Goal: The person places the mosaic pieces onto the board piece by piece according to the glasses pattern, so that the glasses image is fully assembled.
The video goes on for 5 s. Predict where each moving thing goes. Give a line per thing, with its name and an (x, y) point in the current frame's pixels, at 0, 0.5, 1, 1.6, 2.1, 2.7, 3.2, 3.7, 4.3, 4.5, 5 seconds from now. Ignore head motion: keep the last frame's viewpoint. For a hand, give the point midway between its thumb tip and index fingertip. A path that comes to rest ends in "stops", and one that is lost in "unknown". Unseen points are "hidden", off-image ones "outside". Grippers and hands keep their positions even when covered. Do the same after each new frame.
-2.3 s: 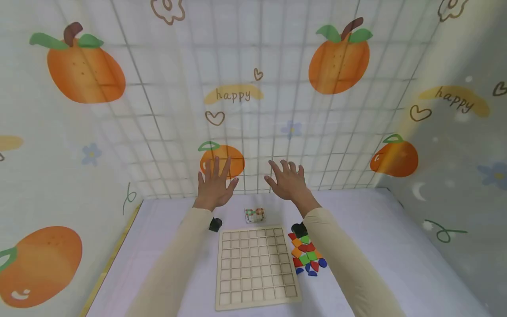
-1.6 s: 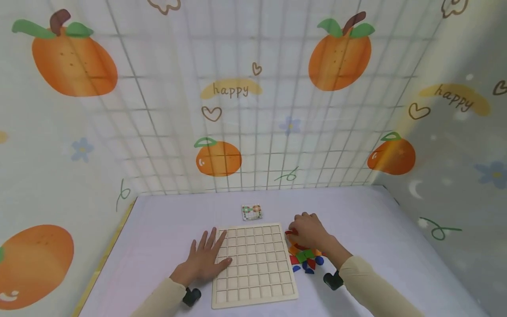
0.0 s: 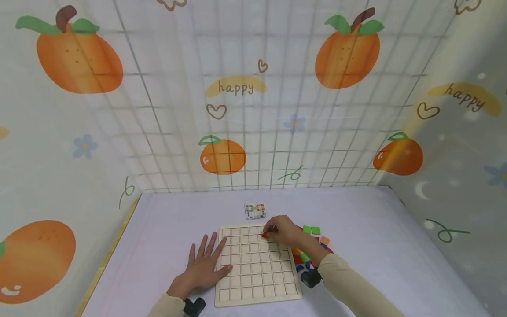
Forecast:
orange square tile: (296, 252) hidden hidden (296, 251) (300, 247) (274, 238) stops
red quarter-circle tile: (300, 228) (300, 228) (300, 228) (300, 228) (300, 228) (300, 228) (300, 228) (300, 226) (299, 224) (297, 222) (288, 220)
right hand: (264, 233) (260, 236) (274, 235) (292, 253) (294, 247) (271, 241) (269, 240) (280, 226) (293, 227) (291, 224) (284, 220)

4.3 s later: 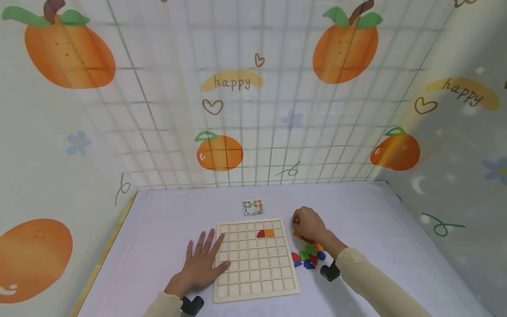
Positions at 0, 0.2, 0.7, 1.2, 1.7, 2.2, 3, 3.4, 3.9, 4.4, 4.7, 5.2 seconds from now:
red quarter-circle tile: (296, 220) (295, 219) (285, 217) (278, 224) (277, 232) stops
orange square tile: (297, 234) (297, 234) (297, 234) hidden hidden hidden (299, 234) (287, 236) (279, 240) stops
right hand: (290, 224) (288, 221) (282, 217) (274, 225) (273, 230) (285, 225) (294, 236) (285, 239) (278, 245) (286, 244) (297, 246) (291, 257)

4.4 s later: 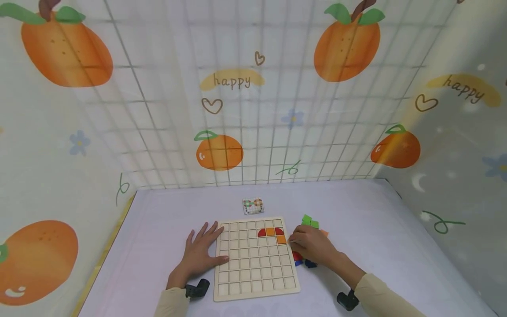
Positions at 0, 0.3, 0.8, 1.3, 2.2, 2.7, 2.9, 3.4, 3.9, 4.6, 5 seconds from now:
red quarter-circle tile: (297, 256) (297, 256) (296, 256) (297, 259) (281, 249) stops
right hand: (288, 243) (298, 245) (292, 256) (293, 258) (280, 247) (276, 250) (276, 253) (283, 248) (314, 235) (321, 234) (321, 227)

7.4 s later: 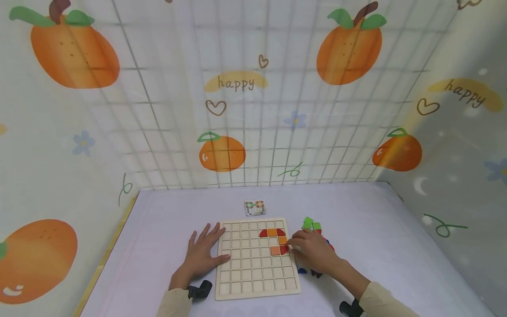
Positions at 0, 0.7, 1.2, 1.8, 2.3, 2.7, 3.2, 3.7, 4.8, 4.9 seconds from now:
orange square tile: hidden (329, 252) (324, 245) (285, 227) (300, 233) stops
red quarter-circle tile: (314, 239) (314, 239) (314, 239) (314, 239) (314, 239) (314, 239) (314, 239) (313, 238) (272, 241) (267, 245)
right hand: (288, 248) (322, 253) (317, 247) (283, 230) (297, 231) (308, 231) (312, 234) (309, 240) (266, 241) (262, 243)

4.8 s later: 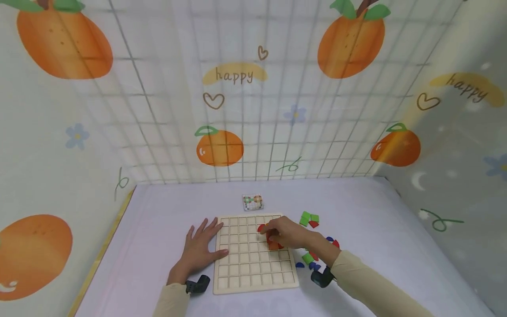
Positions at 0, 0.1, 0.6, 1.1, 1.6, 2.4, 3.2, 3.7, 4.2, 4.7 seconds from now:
orange square tile: (299, 228) (299, 228) (299, 228) (299, 228) (299, 228) (299, 230) (270, 234) (261, 236) stops
red quarter-circle tile: (271, 236) (265, 240) (263, 243) stops
right hand: (265, 237) (261, 239) (259, 242) (259, 247) (260, 245) (298, 234) (269, 234) (260, 239) (262, 237) (281, 241)

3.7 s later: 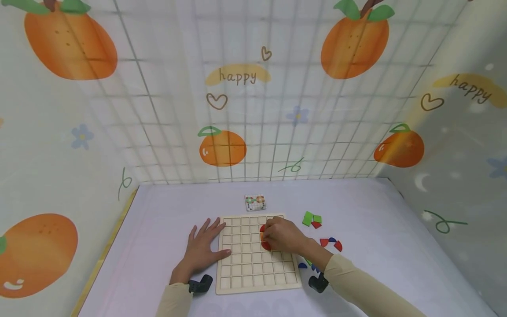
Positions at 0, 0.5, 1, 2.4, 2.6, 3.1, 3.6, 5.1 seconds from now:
blue semicircle tile: (303, 266) (303, 266) (303, 266) (290, 252) (287, 251) (284, 256) stops
blue semicircle tile: (332, 240) (332, 240) (332, 240) (332, 240) (332, 240) (332, 240) hidden (288, 265)
right hand: (263, 239) (264, 237) (284, 241) (289, 251) (285, 251) (282, 254) (307, 242) (286, 263)

